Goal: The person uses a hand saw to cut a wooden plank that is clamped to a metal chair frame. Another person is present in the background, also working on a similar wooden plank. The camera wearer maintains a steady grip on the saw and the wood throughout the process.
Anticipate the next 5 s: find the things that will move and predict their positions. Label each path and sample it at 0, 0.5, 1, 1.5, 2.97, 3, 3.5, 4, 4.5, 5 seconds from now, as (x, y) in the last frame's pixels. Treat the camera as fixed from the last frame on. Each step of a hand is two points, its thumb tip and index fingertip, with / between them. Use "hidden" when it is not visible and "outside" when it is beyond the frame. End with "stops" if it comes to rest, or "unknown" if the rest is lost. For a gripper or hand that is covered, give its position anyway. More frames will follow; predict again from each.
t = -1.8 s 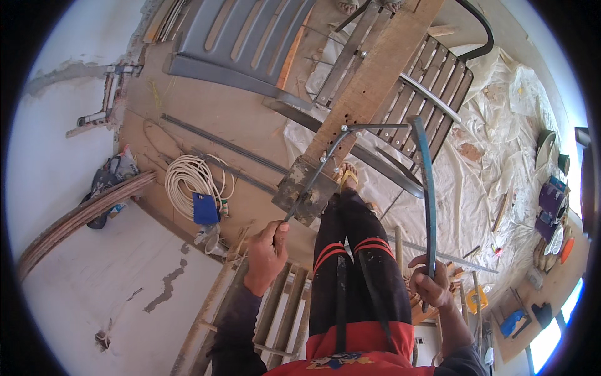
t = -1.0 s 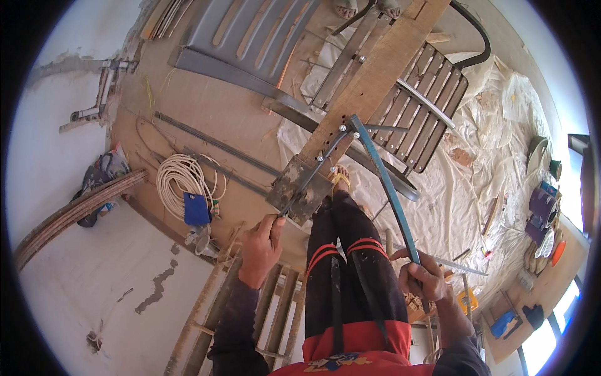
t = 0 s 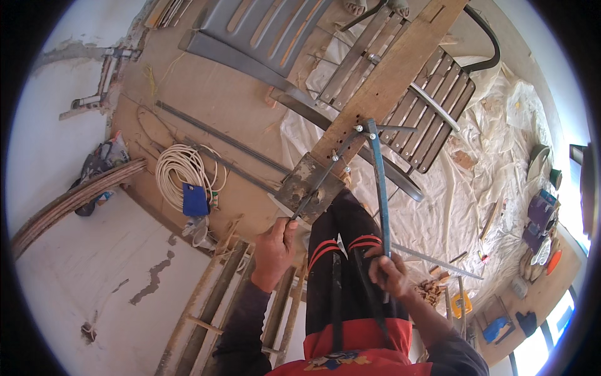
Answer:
blue metal bending bar: (382, 197) (366, 201) (411, 205) (356, 205) (367, 196) (369, 195) (387, 194) (362, 203) (410, 234) (432, 235)
bent steel rod: (332, 165) (335, 165) (334, 163) (332, 163) (337, 168) (337, 167) (365, 191) (327, 167) (331, 156) (327, 162)
left hand: (295, 222)/(289, 226) (297, 221)/(291, 226) (294, 215)/(289, 221) (297, 221)/(293, 224) (286, 221)/(285, 235) (285, 222)/(284, 235) (311, 233)/(302, 243) (295, 222)/(288, 234) (296, 212)/(289, 216) (300, 198)/(290, 198)
right hand: (386, 255)/(369, 255) (346, 260)/(329, 261) (419, 264)/(403, 259) (334, 253)/(323, 250) (330, 242)/(290, 241) (329, 242)/(289, 242) (326, 236)/(315, 235) (365, 247)/(338, 261) (422, 256)/(395, 282) (439, 263)/(409, 268)

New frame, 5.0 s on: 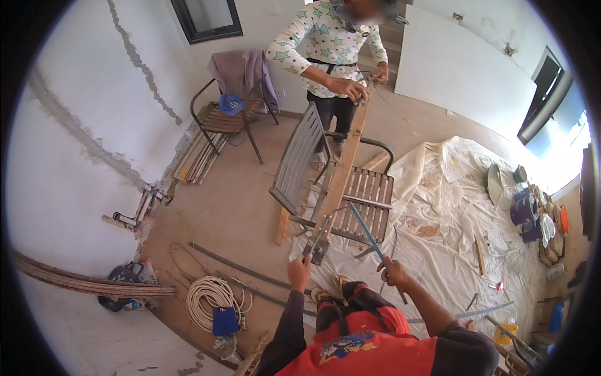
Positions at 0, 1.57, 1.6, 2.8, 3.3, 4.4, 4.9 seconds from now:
blue metal bending bar: (375, 245) (424, 217) (424, 213) (400, 190) (406, 203) (389, 175) (387, 179)
bent steel rod: (317, 237) (337, 226) (341, 228) (360, 222) (363, 232) (413, 220) (412, 196)
left hand: (310, 254)/(306, 261) (359, 271)/(357, 273) (364, 271)/(362, 273) (386, 265)/(393, 272) (390, 268)/(393, 273) (420, 248)/(419, 250) (422, 196)/(413, 197)
right hand: (386, 254)/(378, 272) (431, 225)/(435, 228) (432, 222)/(436, 224) (424, 206)/(422, 205) (429, 217)/(430, 215) (420, 204)/(415, 200) (415, 209)/(410, 205)

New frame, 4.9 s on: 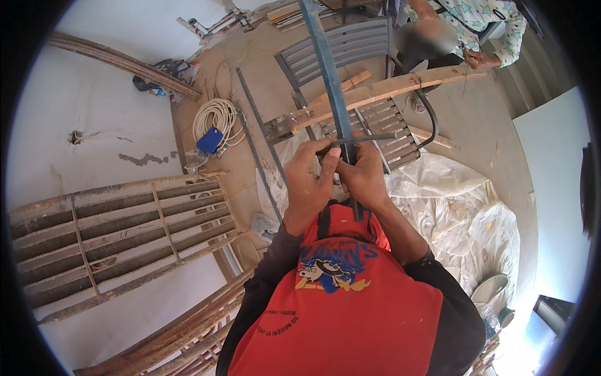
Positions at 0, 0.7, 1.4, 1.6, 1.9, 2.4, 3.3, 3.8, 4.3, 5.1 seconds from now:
blue metal bending bar: (340, 108) (378, 191) (377, 186) (364, 160) (355, 155) (359, 156) (361, 151) stops
bent steel rod: (335, 144) (269, 117) (271, 227) (272, 239) (271, 263) (276, 263) (277, 191) (370, 160) (387, 166) (374, 181)
left hand: (336, 152)/(330, 143) (270, 121)/(275, 121) (282, 262)/(277, 256) (276, 246)/(278, 248) (269, 269)/(276, 270) (273, 269)/(280, 274) (278, 205)/(280, 207) (366, 171)/(367, 172) (323, 181)/(323, 180) (273, 147)/(270, 143)
right hand: (330, 160)/(335, 155) (376, 204)/(381, 211) (380, 203)/(382, 203) (368, 178)/(372, 174) (360, 171)/(362, 165) (370, 170)/(370, 164) (351, 190)/(354, 182) (360, 189)/(361, 180) (392, 187)/(391, 190) (373, 188)/(369, 190)

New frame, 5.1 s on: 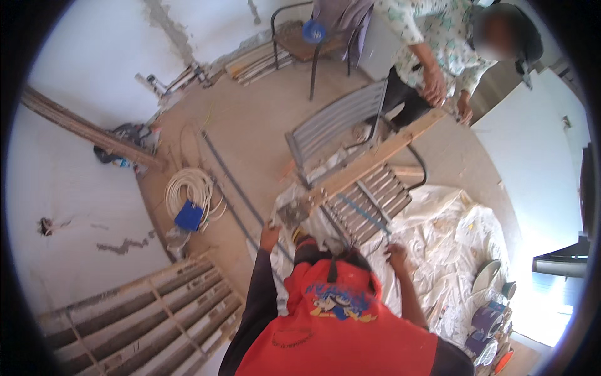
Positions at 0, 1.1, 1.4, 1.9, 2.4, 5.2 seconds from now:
bent steel rod: (388, 239) (376, 265) (366, 278) (358, 282) (356, 273) (366, 325)
left hand: (281, 227)/(273, 222) (291, 225)/(290, 222) (291, 224)/(290, 221) (289, 224)/(288, 221) (290, 225)/(289, 222) outside
right hand: (390, 246)/(385, 247) (370, 279)/(369, 279) (356, 291)/(357, 287) (346, 296)/(351, 293) (344, 292)/(350, 285) (365, 324)/(365, 320)

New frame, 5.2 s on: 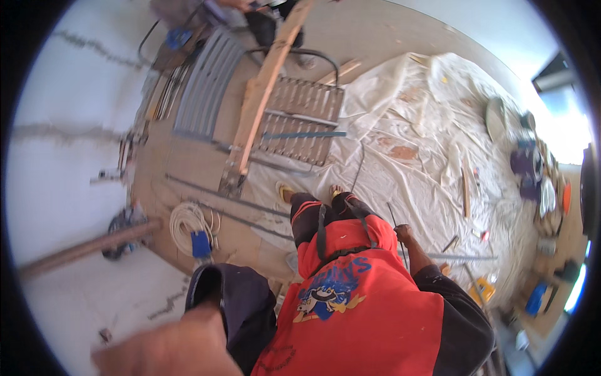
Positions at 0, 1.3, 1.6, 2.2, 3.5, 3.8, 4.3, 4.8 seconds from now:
bent steel rod: (398, 233) (380, 188) (381, 195) (377, 186) (252, 166) (251, 175) (243, 164) (245, 152)
left hand: outside (297, 246)/(297, 246) (299, 246)/(297, 245) (300, 245)/(299, 244) (261, 221)/(262, 220) (245, 211)/(244, 208) (223, 199)/(225, 199) (235, 202)/(237, 202)
right hand: (396, 234)/(394, 230) (388, 207)/(386, 201) (386, 211)/(386, 209) (379, 194)/(380, 192) (253, 184)/(253, 186) (247, 173)/(247, 175) (240, 152)/(241, 153) (239, 157)/(247, 152)

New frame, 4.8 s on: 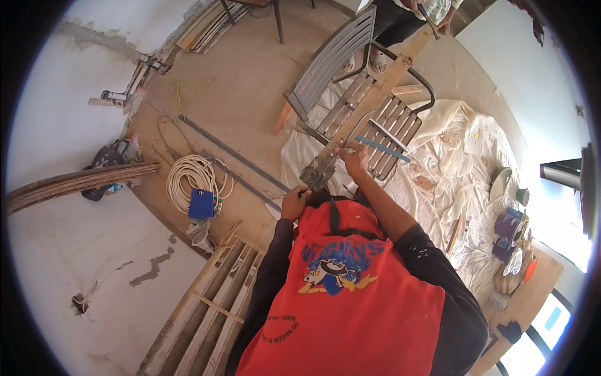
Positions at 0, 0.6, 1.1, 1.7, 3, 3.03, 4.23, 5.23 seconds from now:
bent steel rod: (343, 147) (341, 149) (334, 155) (330, 161) (325, 164) (325, 164) (323, 164) (316, 162)
left hand: (309, 192)/(306, 191) (305, 197)/(303, 196) (302, 198)/(302, 199) (296, 202)/(295, 203) (299, 202)/(297, 198) (299, 202)/(297, 199) (297, 200)/(295, 196) (268, 208)/(248, 207)
right hand: (337, 150)/(343, 148) (335, 157)/(341, 156) (340, 152)/(335, 156) (349, 161)/(350, 160) (370, 139)/(374, 137) (370, 138)/(374, 137) (374, 174)/(377, 174) (374, 184)/(376, 183)

